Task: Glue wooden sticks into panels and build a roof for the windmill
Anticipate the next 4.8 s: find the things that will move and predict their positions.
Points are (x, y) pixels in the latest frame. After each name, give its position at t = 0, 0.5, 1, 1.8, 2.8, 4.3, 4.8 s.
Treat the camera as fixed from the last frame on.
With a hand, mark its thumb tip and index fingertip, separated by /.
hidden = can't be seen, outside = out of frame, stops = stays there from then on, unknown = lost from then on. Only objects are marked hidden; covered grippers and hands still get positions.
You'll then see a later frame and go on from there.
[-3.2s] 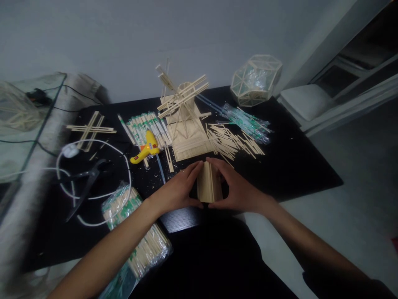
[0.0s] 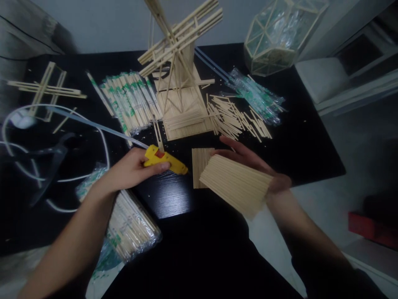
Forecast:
yellow hot glue gun: (164, 159) (168, 164) (171, 168) (169, 158) (167, 145) (138, 125) (138, 125)
wooden stick roof panel: (235, 184) (227, 171) (225, 171) (225, 172) (225, 172) (200, 177) (210, 176)
wooden stick roof panel: (259, 205) (251, 184) (247, 185) (247, 185) (249, 185) (217, 173) (218, 176)
right hand: (271, 188)/(221, 138) (261, 163)/(221, 139) (258, 165)/(219, 141) (257, 166)/(219, 140) (257, 166)/(218, 141) (207, 204)/(212, 143) (207, 209)/(215, 144)

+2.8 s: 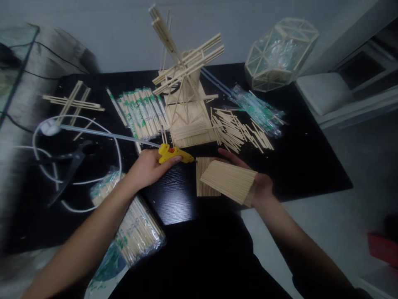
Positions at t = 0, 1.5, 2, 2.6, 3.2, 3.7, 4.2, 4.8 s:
yellow hot glue gun: (173, 154) (149, 135) stops
wooden stick roof panel: (228, 181) (204, 185) (213, 184) (190, 174) (198, 176) (200, 175) (206, 176) (204, 177)
wooden stick roof panel: (251, 195) (220, 181) (221, 185) (231, 184) (228, 183) (236, 174) stops
left hand: (179, 158)/(169, 167) (205, 212)/(208, 153) (210, 214)/(221, 153) (191, 200)/(190, 144) (197, 201)/(200, 147) (199, 200)/(203, 146) (203, 202)/(208, 149) (203, 201)/(208, 151)
right hand: (258, 177)/(222, 151) (210, 212)/(215, 154) (210, 216)/(218, 155) (223, 200)/(220, 159) (210, 203)/(211, 159) (207, 199)/(207, 162) (207, 200)/(207, 161) (209, 197)/(208, 160)

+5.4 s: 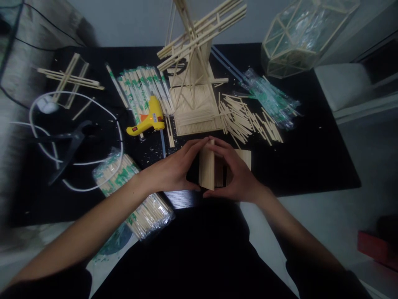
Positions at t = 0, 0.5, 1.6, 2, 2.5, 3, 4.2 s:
left hand: (202, 192)/(212, 139) (199, 187)/(207, 139) (199, 187)/(208, 146) (201, 188)/(208, 148) (200, 188)/(206, 142) stops
right hand: (204, 200)/(206, 145) (205, 200)/(208, 147) (201, 194)/(207, 146) (199, 191)/(204, 147) stops

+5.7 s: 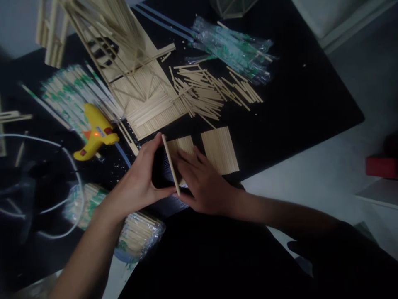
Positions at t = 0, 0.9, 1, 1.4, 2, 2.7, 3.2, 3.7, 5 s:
wooden stick roof panel: (220, 150) (220, 150) (220, 150) (220, 150) (218, 155) (206, 149) (197, 153) (195, 158) (185, 160)
right hand: (175, 191)/(167, 162) (180, 188)/(166, 156) (182, 187)/(167, 157) (180, 193)/(166, 153) (209, 185)/(188, 140) (210, 190)/(191, 115) (202, 192)/(187, 126) (200, 192)/(180, 132) (194, 189)/(163, 134)

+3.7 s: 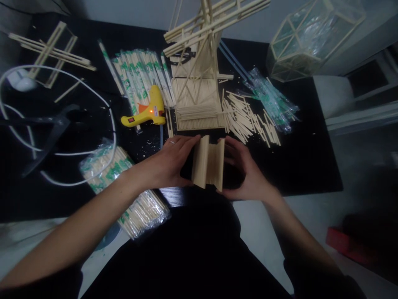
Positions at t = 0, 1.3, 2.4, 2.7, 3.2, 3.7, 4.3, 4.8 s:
wooden stick roof panel: (200, 161) (200, 159) (200, 159) (201, 160) (201, 160) (204, 161) (209, 159) (209, 160)
left hand: (194, 182)/(203, 136) (193, 180)/(206, 137) (194, 180)/(205, 137) (194, 181)/(206, 138) (194, 182)/(206, 137) (198, 189)/(208, 130) (210, 190)/(221, 131) (208, 187)/(223, 133)
right hand: (218, 193)/(226, 139) (213, 189)/(217, 135) (214, 188)/(215, 137) (214, 188)/(213, 137) (213, 187)/(213, 136) (213, 188)/(214, 136) (212, 189)/(217, 134) (213, 188)/(218, 137)

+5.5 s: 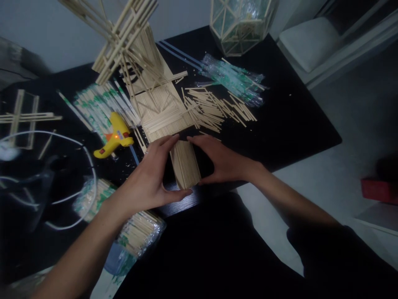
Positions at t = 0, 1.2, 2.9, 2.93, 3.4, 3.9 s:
yellow hot glue gun: (116, 136) (116, 136) hidden hidden (164, 125) (172, 129)
wooden stick roof panel: (191, 164) hidden (221, 165) (221, 165) (222, 161) (222, 161)
left hand: (189, 189)/(182, 136) (179, 189)/(170, 137) unknown
right hand: (197, 187)/(184, 139) (195, 188)/(185, 141) (227, 184)/(206, 161) (227, 184)/(205, 163) (194, 190)/(186, 187) (198, 190)/(186, 186)

